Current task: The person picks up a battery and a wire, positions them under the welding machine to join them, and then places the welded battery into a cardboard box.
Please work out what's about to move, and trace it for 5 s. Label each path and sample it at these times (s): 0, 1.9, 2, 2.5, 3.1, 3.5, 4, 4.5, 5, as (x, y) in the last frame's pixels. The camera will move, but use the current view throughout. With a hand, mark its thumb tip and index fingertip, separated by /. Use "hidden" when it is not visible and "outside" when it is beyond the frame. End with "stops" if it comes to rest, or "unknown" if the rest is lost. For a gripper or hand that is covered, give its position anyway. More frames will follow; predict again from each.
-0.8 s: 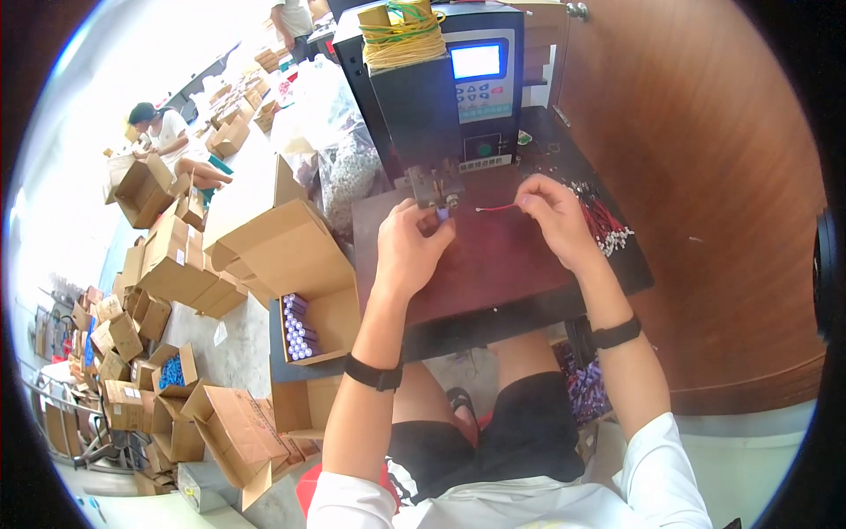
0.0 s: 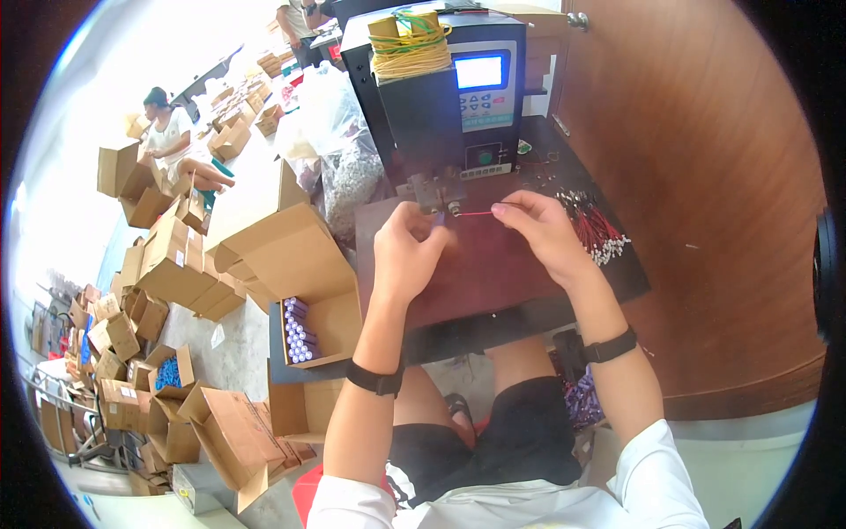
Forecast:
purple cylindrical battery: (439, 220) (637, 330) hidden hidden hidden hidden hidden hidden hidden
purple cylindrical battery: hidden hidden hidden hidden hidden hidden (312, 304) (413, 243) (439, 223)
short red wire with connector: hidden hidden hidden hidden (618, 276) (627, 285) (633, 247) (500, 211) (495, 201)
left hand: (442, 228)/(427, 223) (447, 245)/(451, 234) (445, 246)/(448, 235) (441, 246)/(445, 237) (437, 246)/(438, 236) (307, 334)/(305, 329) (307, 298)/(301, 295) (425, 250)/(411, 247) (449, 235)/(433, 234)
right hand: (495, 211)/(492, 216) (661, 308)/(661, 312) (654, 317)/(657, 319) (599, 263)/(608, 258) (622, 286)/(626, 279) (640, 295)/(642, 301) (649, 251)/(642, 256) (518, 209)/(513, 213) (517, 201)/(514, 205)

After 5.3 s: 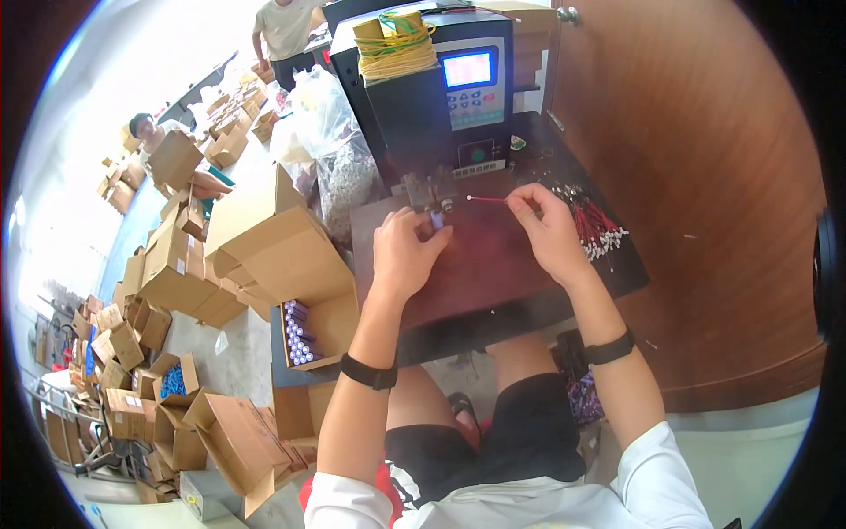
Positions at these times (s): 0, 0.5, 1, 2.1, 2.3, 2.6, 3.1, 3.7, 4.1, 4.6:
purple cylindrical battery: (438, 221) (439, 221) (438, 217) (440, 220) (439, 219) (527, 237) hidden hidden hidden hidden
short red wire with connector: (489, 198) (489, 198) (491, 197) (464, 207) (463, 207) (539, 222) hidden hidden hidden hidden
purple cylindrical battery: hidden hidden hidden hidden hidden hidden hidden (296, 313) (314, 301) (427, 236)
short red wire with connector: hidden hidden hidden hidden hidden hidden hidden hidden (636, 213) (507, 219)
left hand: (447, 231)/(429, 236) (445, 230)/(431, 225) (440, 230)/(426, 224) (448, 230)/(435, 232) (450, 227)/(434, 225) (441, 244)/(446, 225) (436, 243)/(442, 228) (304, 319)/(299, 309) (313, 300)/(308, 297) (436, 248)/(417, 248)
right hand: (511, 200)/(510, 203) (512, 200)/(511, 203) (513, 199)/(510, 204) (480, 203)/(480, 208) (480, 203)/(480, 208) (559, 217)/(556, 225) (631, 293)/(632, 297) (626, 256)/(627, 252) (650, 218)/(648, 222) (528, 215)/(525, 218)

